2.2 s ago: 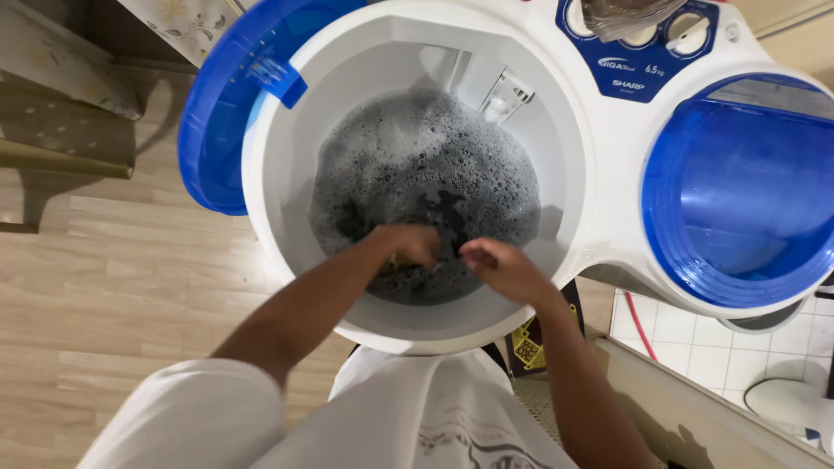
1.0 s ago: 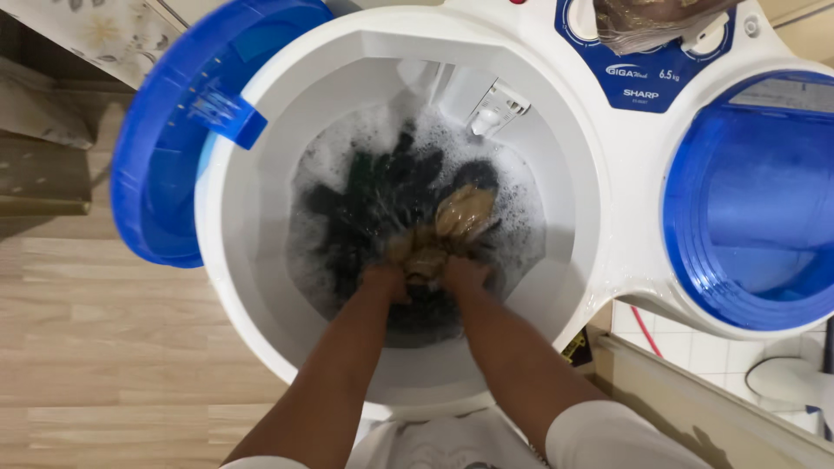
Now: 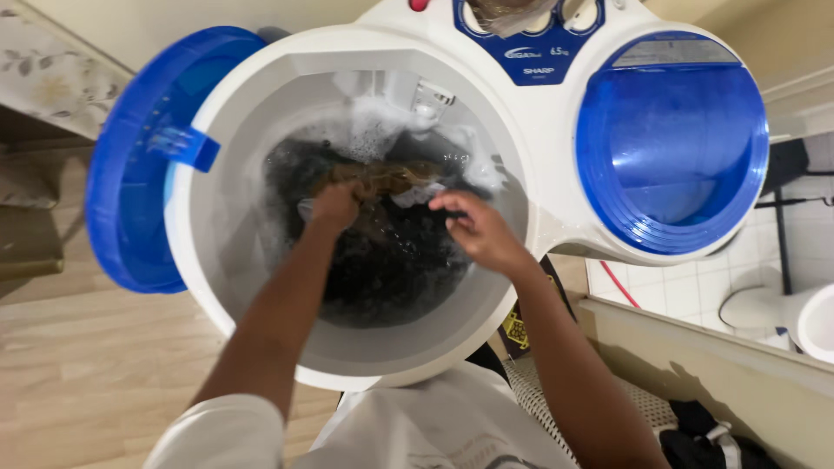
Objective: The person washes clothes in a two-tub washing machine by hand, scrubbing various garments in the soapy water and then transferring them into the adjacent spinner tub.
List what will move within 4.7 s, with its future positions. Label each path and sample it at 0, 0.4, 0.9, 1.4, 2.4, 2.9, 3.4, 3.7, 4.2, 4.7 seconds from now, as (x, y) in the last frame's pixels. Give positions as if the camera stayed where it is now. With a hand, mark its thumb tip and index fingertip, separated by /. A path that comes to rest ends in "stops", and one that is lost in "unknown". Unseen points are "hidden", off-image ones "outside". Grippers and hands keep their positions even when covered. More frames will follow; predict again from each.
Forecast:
brown garment: (380, 181) (392, 223) (297, 194) (391, 189) (383, 221) (409, 277) (384, 261) (576, 235) outside outside
left hand: (350, 209)/(359, 193) (387, 227)/(396, 230) (182, 230)/(152, 192) (368, 196)/(345, 178) (317, 199)/(362, 186) (433, 296)/(430, 278) (430, 318)/(438, 309) (541, 156)/(515, 110) (797, 316)/(793, 287) (357, 207)/(353, 204)
right hand: (452, 224)/(438, 203) (451, 255)/(452, 201) (426, 170)/(409, 152) (438, 167)/(410, 152) (420, 194)/(406, 168) (366, 211)/(355, 211) (355, 243)/(355, 224) (636, 279)/(558, 221) outside (522, 327)/(510, 301)

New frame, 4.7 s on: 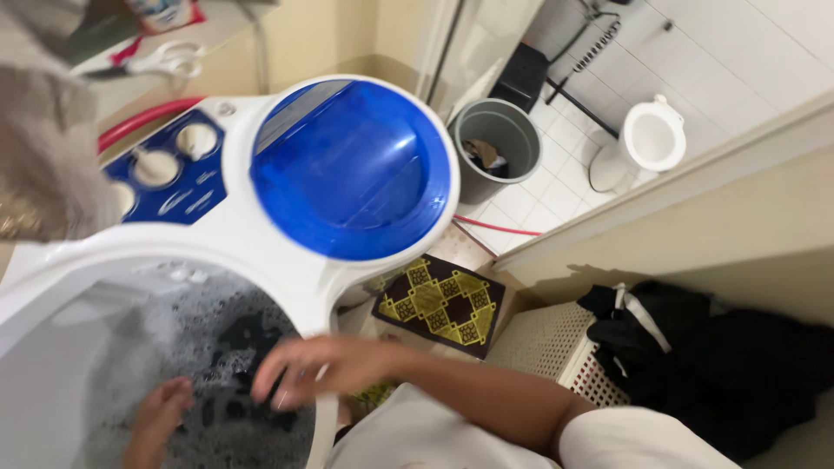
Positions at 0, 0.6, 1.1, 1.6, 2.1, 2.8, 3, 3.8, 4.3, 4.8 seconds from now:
black garment: hidden hidden (293, 424) (134, 412) (210, 346) (185, 403) (70, 383) (147, 381) (125, 395) (112, 407)
left hand: (187, 383)/(189, 379) (271, 390)/(238, 388) (302, 416)/(290, 404) outside/(45, 435) (208, 400)/(183, 381) (98, 374)/(98, 370) outside (23, 453)/(98, 386) outside/(147, 407) (71, 440)/(30, 430)
right hand: (292, 398)/(272, 386) (247, 451)/(244, 451) (275, 421)/(270, 419) (222, 381)/(201, 345) (259, 324)/(227, 310) (254, 388)/(204, 347) (177, 407)/(160, 359) (175, 316)/(145, 327) (117, 337)/(63, 335) (135, 344)/(104, 362)

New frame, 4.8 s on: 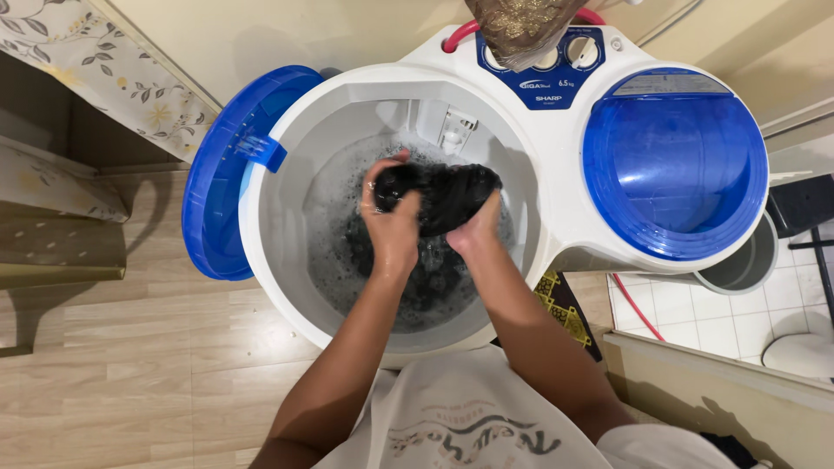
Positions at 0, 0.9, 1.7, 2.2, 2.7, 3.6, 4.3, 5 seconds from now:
black garment: (437, 195) (433, 258) outside outside hidden hidden hidden hidden
black garment: hidden hidden hidden hidden hidden hidden (435, 245) (393, 203)
left hand: (416, 194)/(406, 169) (447, 286)/(454, 284) outside (592, 289)/(600, 274) (390, 214)/(391, 206) (383, 263)/(365, 243) (375, 221)/(384, 235) (383, 239)/(379, 215)
right hand: (471, 169)/(449, 165) (397, 235)/(399, 238) outside (822, 314)/outside (450, 236)/(436, 230) (405, 283)/(411, 263) (441, 216)/(475, 231) (469, 257)/(468, 235)

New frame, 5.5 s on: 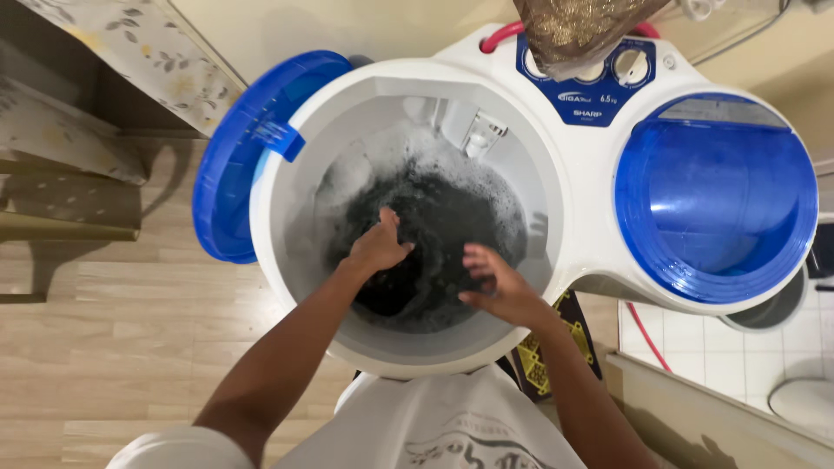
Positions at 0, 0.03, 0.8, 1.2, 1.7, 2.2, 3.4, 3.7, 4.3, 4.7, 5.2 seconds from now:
black garment: (388, 278) (389, 282) (447, 224) (460, 235) (456, 227) (405, 260) outside outside hidden hidden hidden
left hand: (415, 248)/(392, 219) (417, 244)/(396, 217) (355, 209)/(411, 205) (401, 190)/(440, 197) (462, 262)/(473, 256) (457, 289)/(453, 289) outside (508, 233)/(525, 225) (387, 202)/(380, 177) (374, 186)/(365, 162) (405, 310)/(405, 289)
right hand: (461, 298)/(464, 254) (456, 295)/(463, 244) (504, 206)/(475, 186) (513, 211)/(486, 185) (432, 189)/(424, 189) (385, 241)/(381, 234) outside (701, 392)/(706, 367) (428, 288)/(421, 281) (436, 296)/(434, 287) (440, 292)/(436, 281)

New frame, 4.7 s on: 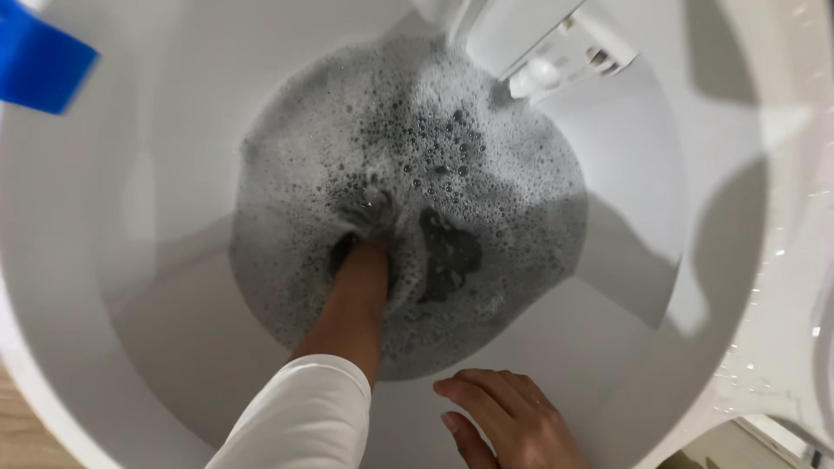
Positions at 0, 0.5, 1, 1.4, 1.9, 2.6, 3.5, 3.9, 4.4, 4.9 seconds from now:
green garment with white band: hidden hidden (364, 331) (430, 222) (457, 283) (516, 241) (461, 384) (493, 343) (434, 217) (473, 366)
black garment: hidden (390, 329) (396, 328) (359, 159) (353, 290) hidden hidden hidden hidden hidden
left hand: (351, 135)/(337, 92) (389, 357)/(390, 311) (388, 332)/(343, 288) (344, 194)/(329, 166) (384, 234)/(388, 210) (369, 188)/(377, 183) (459, 347)/(470, 351) unknown
right hand: (448, 407)/(446, 386) (454, 399)/(448, 370) (439, 309)/(437, 273) (485, 198)/(486, 175) (450, 258)/(461, 245) (793, 429)/(723, 338) (510, 396)/(524, 312) (520, 318)/(546, 255) outside (493, 336)/(492, 252)

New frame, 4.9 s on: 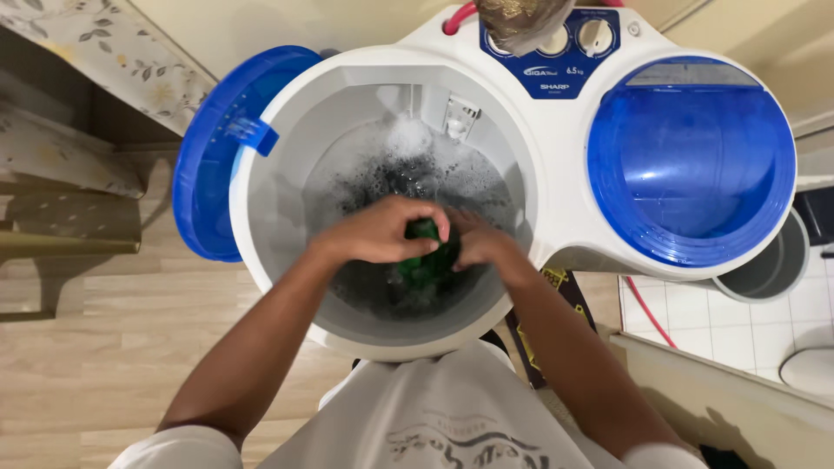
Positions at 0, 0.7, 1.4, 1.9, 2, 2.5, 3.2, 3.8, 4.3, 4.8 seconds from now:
green garment with white band: (427, 254) (425, 200) (412, 188) (400, 211) (406, 206) (410, 253) (423, 254) outside (754, 237) hidden
left hand: (425, 249)/(434, 237) (418, 255)/(394, 193) (392, 190)/(394, 171) (334, 182)/(385, 191) (342, 174)/(377, 180) (415, 281)/(424, 268) (422, 268)/(430, 258) (667, 317)/(698, 239) (391, 227)/(387, 217) (405, 283)/(401, 268)
right hand: (454, 265)/(442, 215) (433, 212)/(429, 174) (474, 164)/(423, 157) (405, 195)/(394, 177) (421, 180)/(412, 169) (370, 199)/(369, 209) (416, 215)/(416, 214) outside (581, 339)/(580, 333) (544, 387)/(536, 381)

